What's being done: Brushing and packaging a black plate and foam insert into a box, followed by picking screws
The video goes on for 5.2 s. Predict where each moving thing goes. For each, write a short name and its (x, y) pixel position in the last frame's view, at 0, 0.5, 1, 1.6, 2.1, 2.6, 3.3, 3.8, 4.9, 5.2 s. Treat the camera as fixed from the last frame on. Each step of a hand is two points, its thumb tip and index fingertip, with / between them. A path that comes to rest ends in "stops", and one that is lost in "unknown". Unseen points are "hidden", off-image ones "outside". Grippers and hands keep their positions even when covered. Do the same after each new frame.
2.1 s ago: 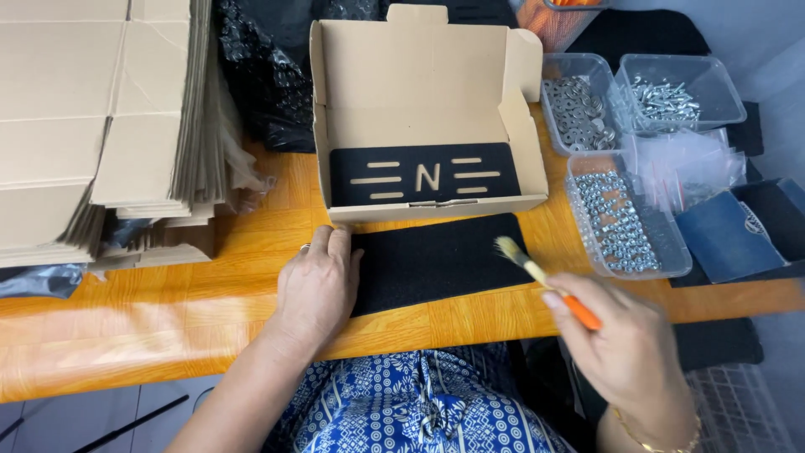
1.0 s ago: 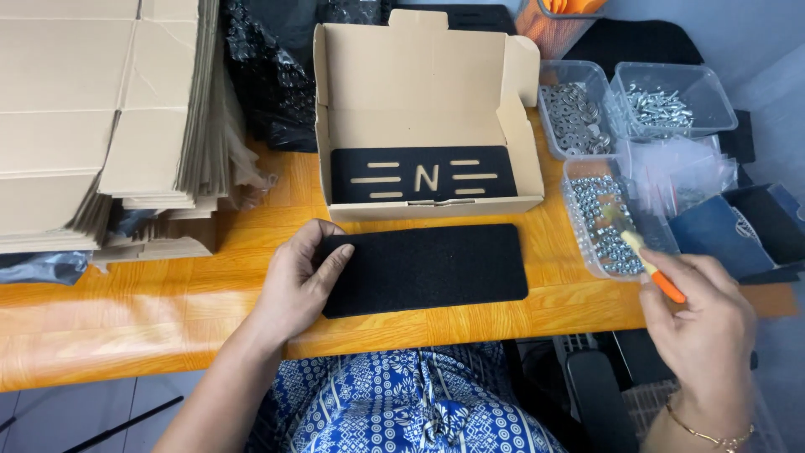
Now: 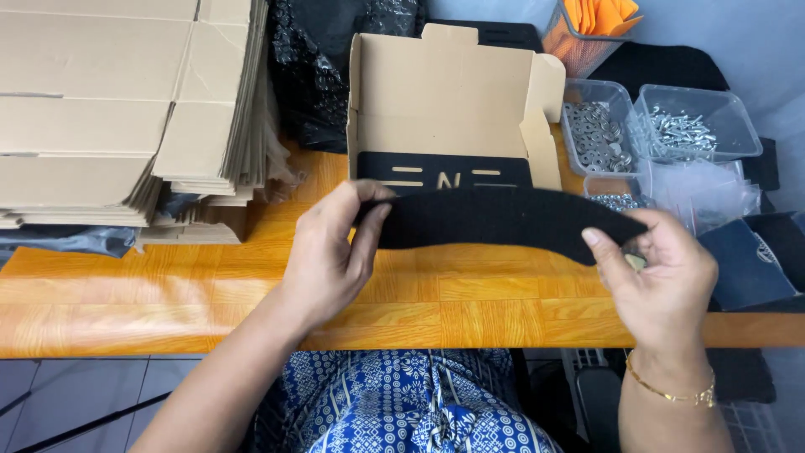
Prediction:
black foam insert: (497, 216) (468, 145) (459, 178) (453, 182) (452, 182) (450, 182) (444, 184) stops
left hand: (382, 210)/(388, 198) (372, 116)/(376, 83) (384, 147)/(389, 149) (385, 147)/(388, 151) (383, 144)/(387, 144) (373, 158)/(383, 146) (390, 174)/(387, 157) (386, 175)/(389, 163) (383, 159)/(384, 156) (381, 156)/(382, 160)
right hand: (589, 235)/(612, 220) (548, 154)/(552, 121) (522, 177)/(524, 151) (513, 186)/(527, 176) (513, 191)/(521, 173) (518, 186)/(512, 167) (484, 182)/(488, 162) (480, 179)/(483, 172) (483, 178)/(477, 164) (484, 178)/(474, 164)

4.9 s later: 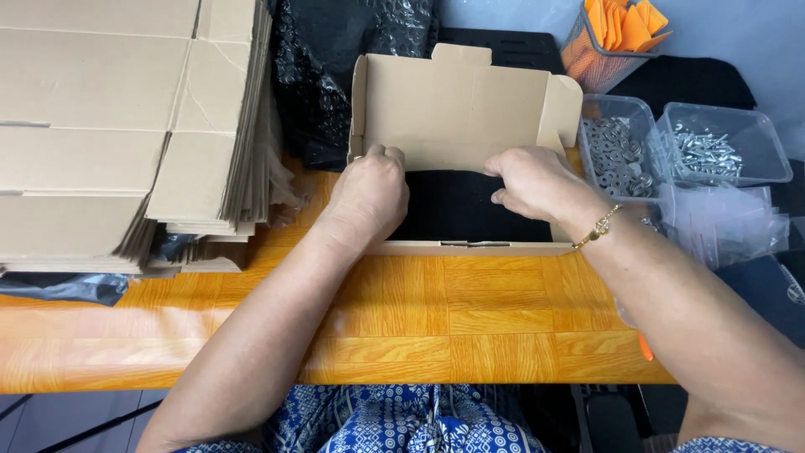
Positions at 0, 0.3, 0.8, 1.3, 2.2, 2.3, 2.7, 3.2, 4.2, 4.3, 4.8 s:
black foam insert: (450, 205) (450, 205) (452, 205) (463, 209) (466, 212) (465, 212) (468, 211) (466, 211) (450, 211) stops
left hand: (391, 179)/(392, 175) (389, 174)/(390, 177) (393, 176)/(391, 176) (457, 197)/(420, 186) (463, 275)/(446, 195) (459, 268)/(442, 196) (461, 274)/(433, 193) (461, 271)/(432, 185) (459, 278)/(430, 199) stops
right hand: (496, 198)/(489, 183) (497, 202)/(487, 185) (502, 208)/(509, 194) (502, 218)/(500, 188) (519, 222)/(508, 195) (520, 221)/(508, 195) (527, 188)/(516, 170) (520, 221)/(508, 188) (471, 243)/(467, 204) (472, 241)/(470, 208) (473, 240)/(467, 219)

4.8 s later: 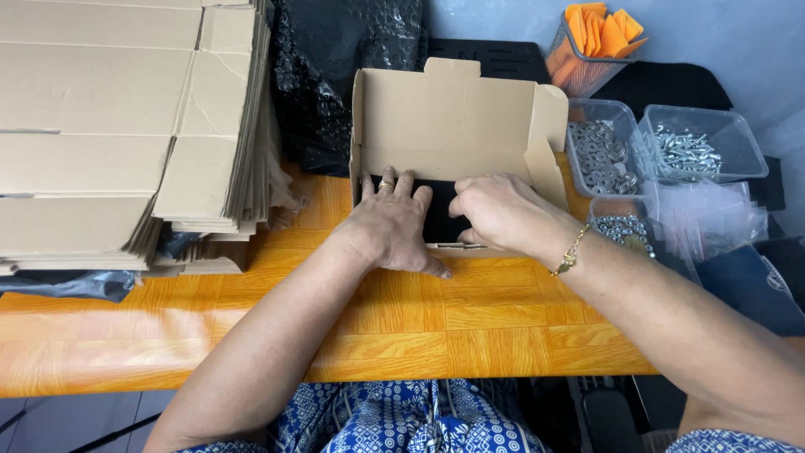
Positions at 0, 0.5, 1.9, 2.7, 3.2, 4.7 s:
black foam insert: (439, 211) (437, 211) (434, 190) (443, 207) (443, 208) (449, 216)
left hand: (452, 277)/(424, 202) (421, 199)/(401, 184) (422, 157)/(423, 163) (446, 239)/(431, 205) (419, 234)/(427, 202) (436, 245)/(420, 233)
right hand: (465, 239)/(458, 220) (469, 237)/(460, 214) (463, 240)/(460, 199) (470, 241)/(471, 230) (476, 237)/(471, 227) (514, 245)/(516, 243)

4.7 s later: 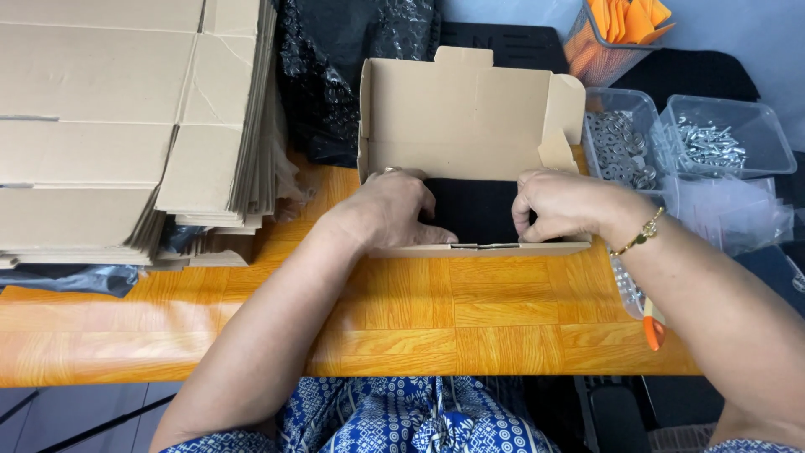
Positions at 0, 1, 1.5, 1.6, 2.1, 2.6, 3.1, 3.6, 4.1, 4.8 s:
black foam insert: (459, 209) (462, 211) (454, 212) (459, 213) (465, 214) (461, 216) (461, 216) (465, 217) (469, 216) (485, 199)
left hand: (446, 239)/(429, 226) (419, 237)/(432, 214) (417, 236)/(430, 216) (417, 237)/(430, 215) (416, 241)/(427, 213) (424, 229)/(424, 213) (422, 228)/(416, 201) (422, 230)/(414, 199) (428, 229)/(413, 204) (512, 278)/(522, 268)
right hand: (525, 240)/(528, 237) (518, 231)/(503, 196) (475, 238)/(465, 207) (491, 230)/(488, 203) (523, 201)/(517, 186) (524, 217)/(515, 195) (518, 218)/(523, 217) (552, 224)/(542, 230) (577, 299)/(565, 285) (514, 272)/(510, 283)

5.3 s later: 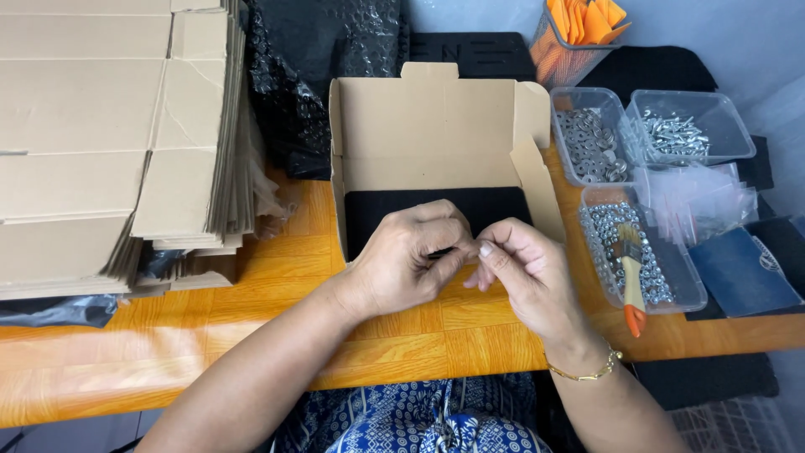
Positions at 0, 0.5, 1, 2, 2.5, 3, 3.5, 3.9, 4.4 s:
black foam insert: (459, 203) (459, 203) (435, 219) (470, 204) (475, 200) (491, 201) stops
left hand: (477, 251)/(471, 257) (400, 199)/(394, 200) (411, 225)/(387, 218) (447, 246)/(439, 227) (475, 256)/(447, 219) (492, 201)/(485, 193) (472, 196)/(468, 195) (466, 163)/(464, 166) (459, 164)/(456, 168)
right hand: (482, 243)/(474, 256) (495, 227)/(497, 212) (472, 218)/(476, 232) (710, 154)/(705, 152) (685, 149)/(678, 157) (655, 143)/(651, 144) (667, 146)/(675, 147) (633, 150)/(653, 142) (654, 143)/(656, 134)

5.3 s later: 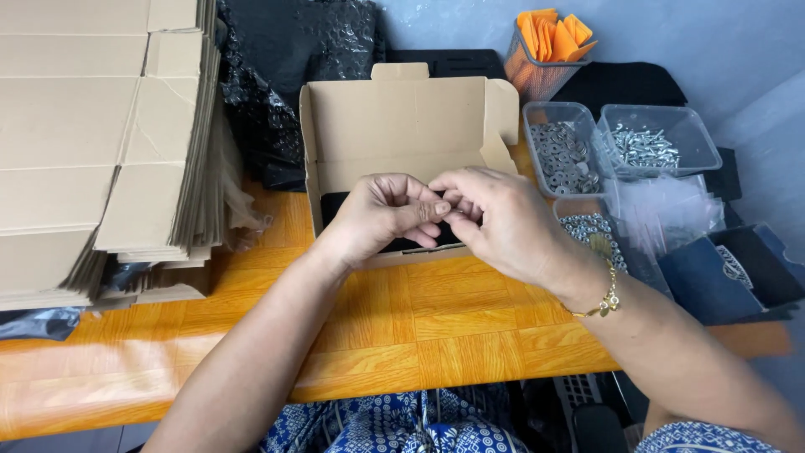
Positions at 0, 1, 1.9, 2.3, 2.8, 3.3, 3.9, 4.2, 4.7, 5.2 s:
small silver screw: (441, 199) (434, 185) (441, 189) (475, 224) (481, 235) (469, 227) (467, 231) (469, 230) (459, 222) (434, 210)
metal washer: hidden hidden (548, 158) (500, 233) (496, 247) (475, 224) (468, 231) (470, 230) (459, 223) (438, 212)
left hand: (446, 212)/(441, 208) (429, 190)/(427, 184) (437, 197)/(433, 190) (464, 234)/(469, 219) (471, 245)/(474, 227) (468, 230)/(468, 220) (462, 226)/(468, 209) (462, 228)/(466, 210) (455, 219)/(464, 207) (427, 207)/(442, 206)
right hand: (450, 210)/(432, 188) (554, 177)/(562, 158) (548, 164)/(548, 154) (509, 236)/(504, 217) (503, 250)/(504, 233) (483, 225)/(476, 208) (466, 233)/(467, 214) (464, 231)/(466, 211) (459, 231)/(461, 206) (584, 296)/(592, 290)

